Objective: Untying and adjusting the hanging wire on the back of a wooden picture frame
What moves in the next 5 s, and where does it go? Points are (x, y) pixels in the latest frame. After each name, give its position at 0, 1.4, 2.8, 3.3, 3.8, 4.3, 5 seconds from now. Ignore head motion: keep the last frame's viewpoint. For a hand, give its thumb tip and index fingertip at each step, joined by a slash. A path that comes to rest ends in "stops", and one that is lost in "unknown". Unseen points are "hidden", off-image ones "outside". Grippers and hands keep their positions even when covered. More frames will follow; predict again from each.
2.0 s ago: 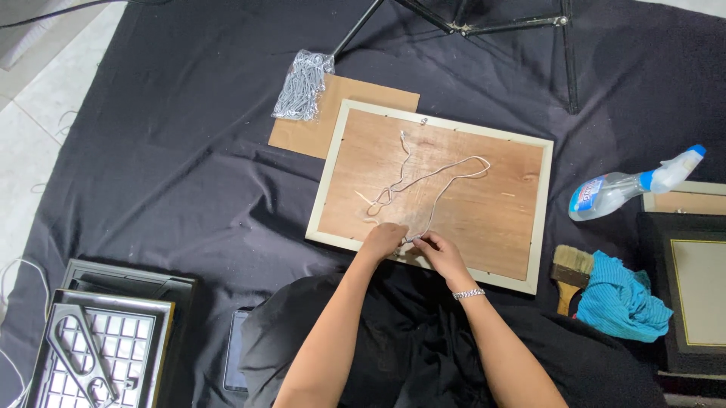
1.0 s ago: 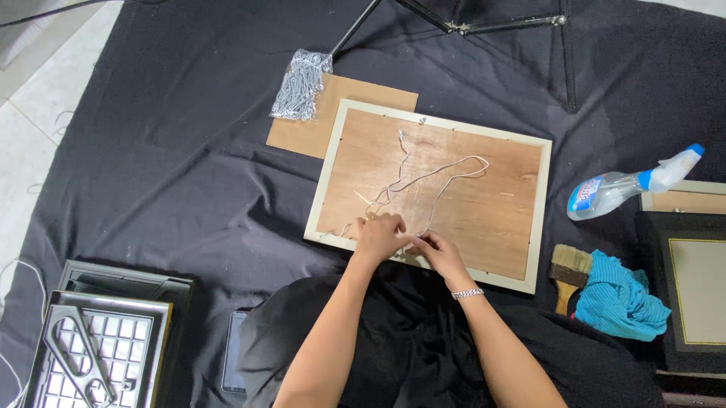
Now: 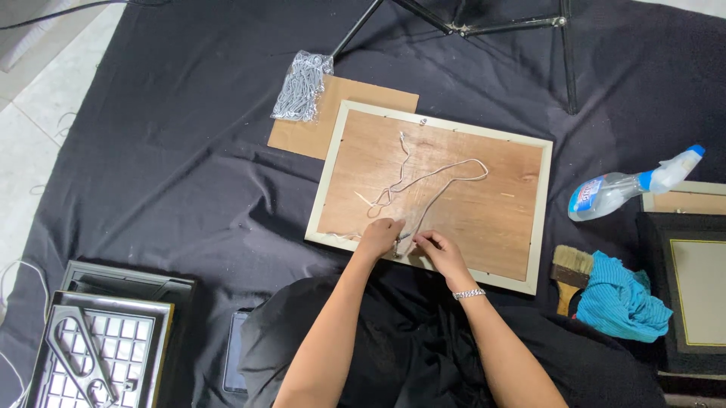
left hand: (402, 223)/(398, 232) (376, 219)/(373, 214) (403, 243)/(398, 241) (403, 231)/(404, 229) (407, 227)/(401, 219) (381, 246)/(378, 236) (415, 244)/(405, 235)

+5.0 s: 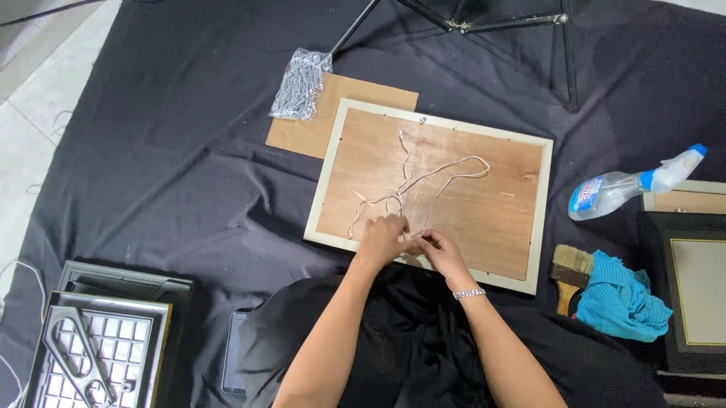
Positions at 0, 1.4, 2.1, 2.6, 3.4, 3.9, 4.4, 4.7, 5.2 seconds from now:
left hand: (415, 242)/(405, 233) (370, 212)/(371, 209) (386, 212)/(388, 200) (419, 247)/(403, 242) (408, 239)/(404, 240) (412, 231)/(403, 240) (404, 224)/(399, 229) (411, 230)/(413, 217) (386, 203)/(387, 176)

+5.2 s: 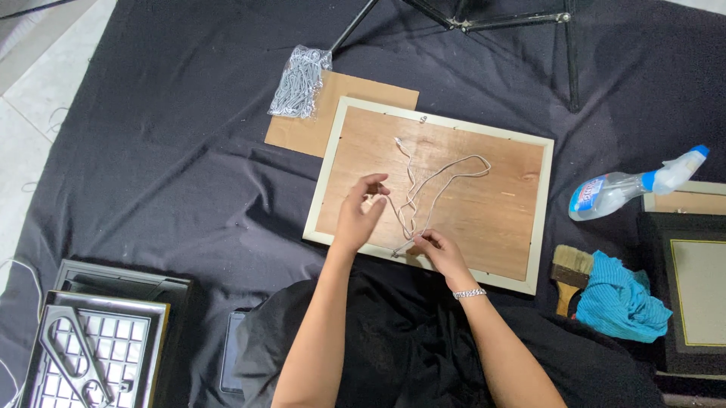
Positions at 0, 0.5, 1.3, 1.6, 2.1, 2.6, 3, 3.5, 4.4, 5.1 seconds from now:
left hand: (386, 203)/(387, 175) (395, 228)/(395, 204) (408, 244)/(401, 242) (406, 240)/(402, 238) (404, 231)/(398, 224) (386, 197)/(385, 188) (392, 207)/(402, 193) (401, 230)/(403, 211) (402, 235)/(403, 235) (415, 234)/(406, 239)

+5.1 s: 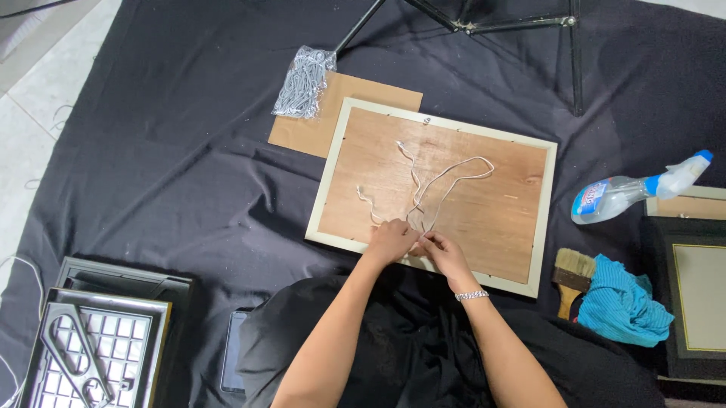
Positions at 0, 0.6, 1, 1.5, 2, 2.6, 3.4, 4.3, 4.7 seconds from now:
left hand: (417, 234)/(408, 239) (397, 201)/(397, 213) (384, 191)/(392, 190) (390, 213)/(375, 199) (422, 253)/(411, 238) (414, 246)/(409, 241) (408, 229)/(411, 228) (389, 202)/(386, 198) (379, 189)/(376, 183)

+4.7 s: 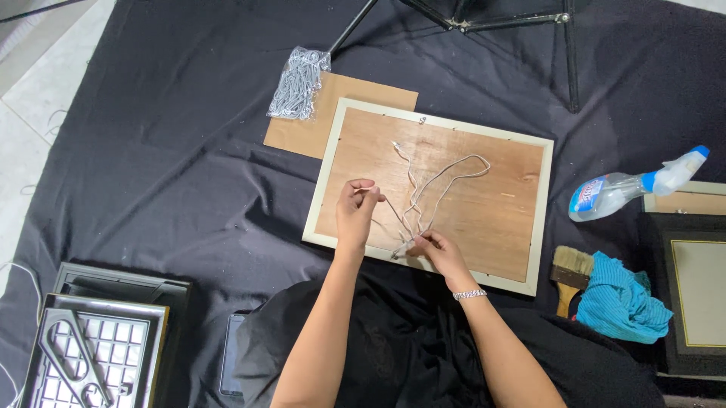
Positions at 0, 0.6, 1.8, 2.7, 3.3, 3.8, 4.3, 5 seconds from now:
left hand: (376, 189)/(373, 183) (384, 205)/(393, 190) (412, 246)/(406, 243) (405, 242)/(407, 242) (407, 227)/(406, 235) (382, 199)/(386, 203) (351, 183)/(356, 190) (415, 240)/(403, 231)

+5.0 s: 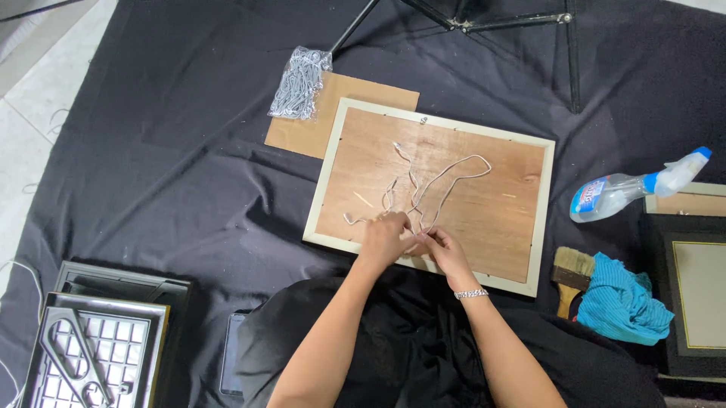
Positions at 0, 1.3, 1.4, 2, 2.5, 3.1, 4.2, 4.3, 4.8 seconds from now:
left hand: (417, 238)/(405, 229) (373, 185)/(375, 209) (367, 183)/(371, 203) (372, 183)/(383, 188) (420, 247)/(403, 235) (409, 226)/(410, 235) (332, 176)/(345, 179) (336, 175)/(345, 174) (411, 234)/(401, 223)

